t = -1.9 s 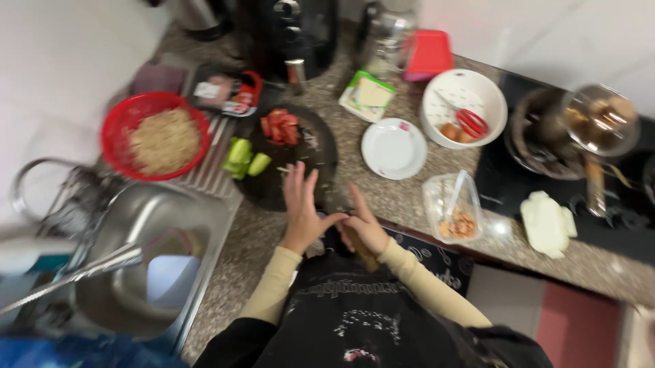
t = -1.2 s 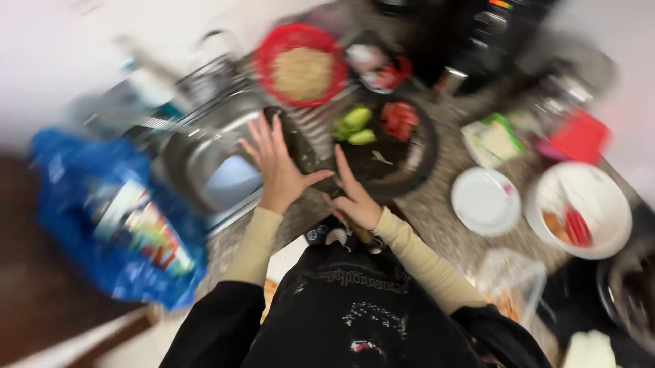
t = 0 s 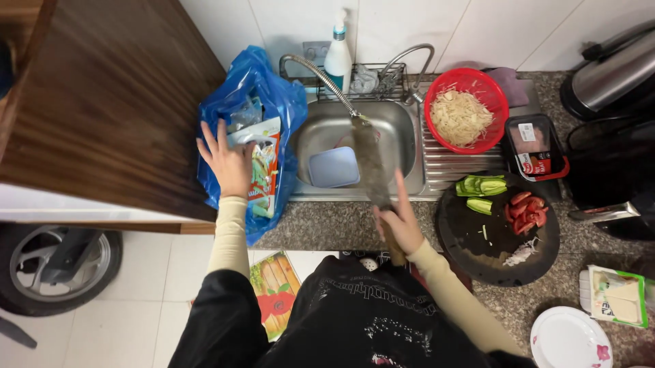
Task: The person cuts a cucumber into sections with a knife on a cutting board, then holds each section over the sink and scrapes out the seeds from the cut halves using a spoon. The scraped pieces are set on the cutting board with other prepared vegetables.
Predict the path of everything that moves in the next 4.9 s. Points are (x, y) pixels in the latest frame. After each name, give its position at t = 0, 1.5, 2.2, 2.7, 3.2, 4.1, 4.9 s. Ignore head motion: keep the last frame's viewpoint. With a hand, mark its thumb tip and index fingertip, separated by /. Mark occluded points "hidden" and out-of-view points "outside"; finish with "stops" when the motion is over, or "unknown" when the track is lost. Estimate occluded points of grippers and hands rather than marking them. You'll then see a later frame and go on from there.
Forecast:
large knife with wooden handle: (377, 189) (386, 157) (480, 241) (495, 230) (469, 185) outside (601, 337)
left hand: (255, 145)/(245, 146) (379, 132)/(374, 136) (309, 71)/(317, 72) (329, 95)/(300, 83) (337, 153)/(346, 139) (411, 185)/(403, 171) (412, 205)/(405, 190)
right hand: (383, 216)/(399, 171) (380, 164)/(387, 152) (470, 262)/(480, 237) (472, 257)/(487, 240) (444, 206)/(456, 191) outside (559, 361)/(591, 346)

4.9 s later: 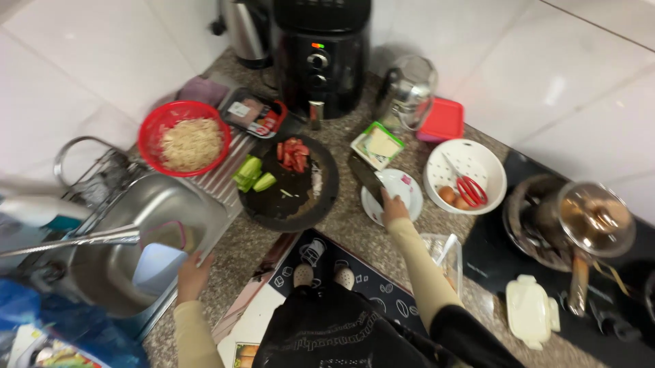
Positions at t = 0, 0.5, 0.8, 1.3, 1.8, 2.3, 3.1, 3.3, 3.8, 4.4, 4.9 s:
large knife with wooden handle: (372, 184) (377, 181) (311, 185) stops
metal spoon: hidden hidden hidden hidden hidden hidden hidden hidden outside (399, 278) (295, 260)
left hand: (212, 256)/(199, 250) (206, 231)/(205, 227) (270, 165)/(271, 165) (568, 364)/(577, 363) outside unknown
right hand: (385, 214)/(383, 188) (383, 210)/(391, 187) (400, 268)/(402, 261) outside unknown

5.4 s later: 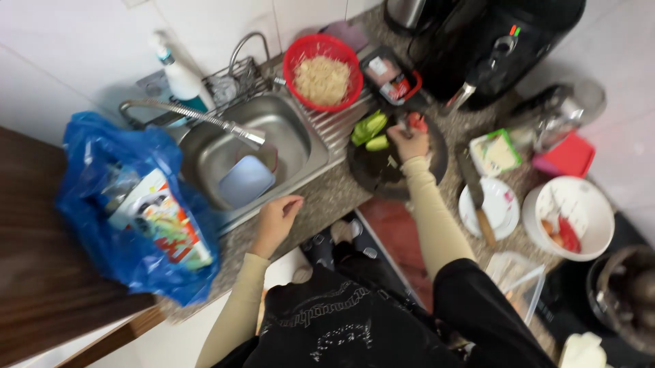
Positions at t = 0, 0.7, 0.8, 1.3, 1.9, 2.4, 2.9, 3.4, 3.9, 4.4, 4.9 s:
metal spoon: (403, 125) (378, 119) (378, 120) (340, 112) (263, 141) (214, 181) (194, 207) (169, 213) (168, 198) (184, 207) (171, 195)
halved cucumber section: (362, 133) (362, 133) (364, 133) (329, 118) (258, 151) (215, 182) (178, 214) (172, 211) (178, 215) (185, 212) (173, 212)
left hand: (300, 204)/(300, 199) (332, 157)/(332, 154) (333, 157)/(332, 154) (333, 119)/(332, 108) (238, 140)/(255, 127) (179, 186)/(199, 157) (117, 243)/(165, 195) (128, 214)/(148, 191) (120, 208)/(172, 184) (131, 196)/(196, 209) (97, 199)/(187, 195)
right hand: (390, 131)/(395, 127) (374, 129)/(378, 117) (379, 125)/(380, 116) (337, 118)/(340, 112) (291, 154)/(267, 133) (251, 183)/(212, 164) (230, 198)/(194, 192) (213, 197)/(171, 199) (209, 181)/(160, 198) (208, 180)/(191, 186) (192, 166)/(180, 163)

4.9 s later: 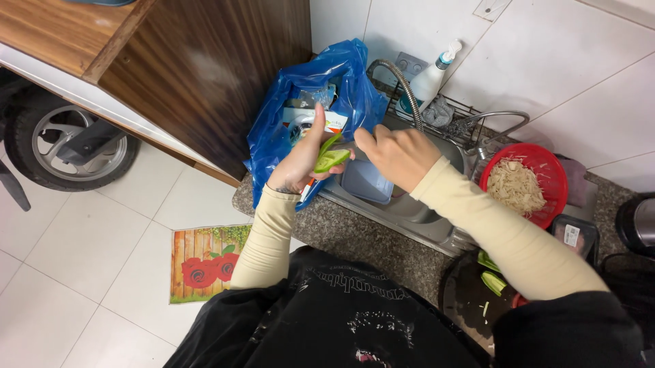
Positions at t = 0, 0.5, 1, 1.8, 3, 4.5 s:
metal spoon: (346, 147) (335, 145) (331, 149) (321, 120) (328, 134) (324, 134)
halved cucumber section: (331, 155) (318, 147) (320, 160) (296, 120) (316, 151) (314, 143)
left hand: (316, 105)/(350, 157) (305, 98)/(341, 145) (324, 120)/(335, 168) (274, 93)/(308, 108) (323, 112)/(329, 149) (295, 118)/(322, 119)
right hand: (375, 145)/(373, 137) (360, 141)/(357, 130) (360, 145)/(349, 138) (337, 115)/(330, 110) (341, 139)/(336, 138) (337, 144)/(336, 138)

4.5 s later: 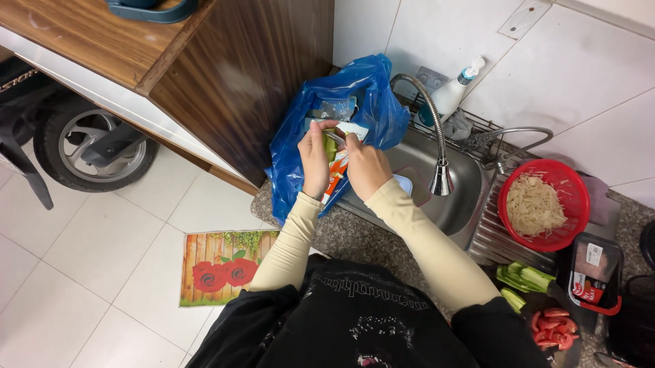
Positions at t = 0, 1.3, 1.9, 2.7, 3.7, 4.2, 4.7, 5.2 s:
metal spoon: (339, 139) (327, 153) (336, 167) (336, 141) (324, 148) (312, 160) stops
halved cucumber section: (329, 147) (322, 153) (320, 154) (303, 147) (316, 158) (305, 151) stops
left hand: (312, 122)/(338, 124) (297, 140)/(326, 135) (301, 138)/(328, 142) (333, 146)/(310, 129) (288, 133)/(324, 127) (276, 156)/(306, 131) (277, 156)/(287, 119) (277, 149)/(304, 122)
right hand: (351, 150)/(351, 144) (340, 167)/(341, 158) (335, 174)/(336, 186) (347, 152)/(348, 161) (341, 165)/(333, 144) (329, 180)/(326, 157) (326, 177)/(326, 149) (326, 179)/(325, 151)

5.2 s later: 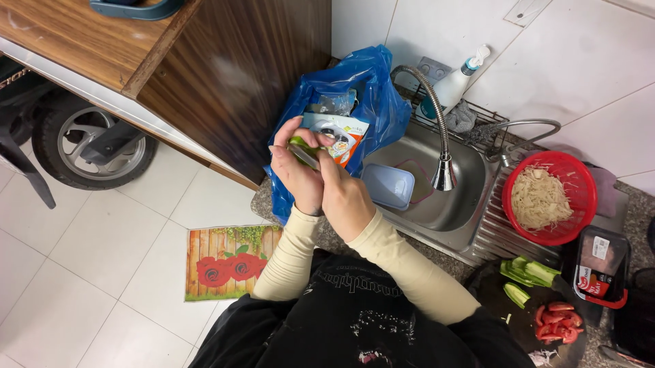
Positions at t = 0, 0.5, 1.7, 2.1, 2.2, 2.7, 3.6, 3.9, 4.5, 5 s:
metal spoon: (308, 157) (316, 155) (323, 163) (330, 159) (324, 160) (332, 156) (335, 160) (328, 162) (337, 160) (332, 167)
halved cucumber section: (301, 148) (307, 149) (299, 152) (305, 151) (311, 149) (313, 149) (314, 151) (315, 152) stops
left hand: (273, 149)/(300, 120) (278, 155)/(297, 114) (272, 161)/(303, 132) (275, 143)/(306, 119) (280, 139)/(307, 107) (284, 137)/(310, 108) (285, 139)/(304, 111) (293, 141)/(307, 116) (291, 139)/(310, 111) (296, 136)/(303, 114)
right hand: (325, 178)/(323, 149) (330, 175)/(329, 151) (336, 178)/(337, 167) (338, 176)/(336, 166) (345, 174)/(338, 158) (343, 173)/(342, 163) (348, 175)/(345, 155) (344, 181)/(339, 158) (345, 176)/(344, 168) (347, 185)/(343, 166)

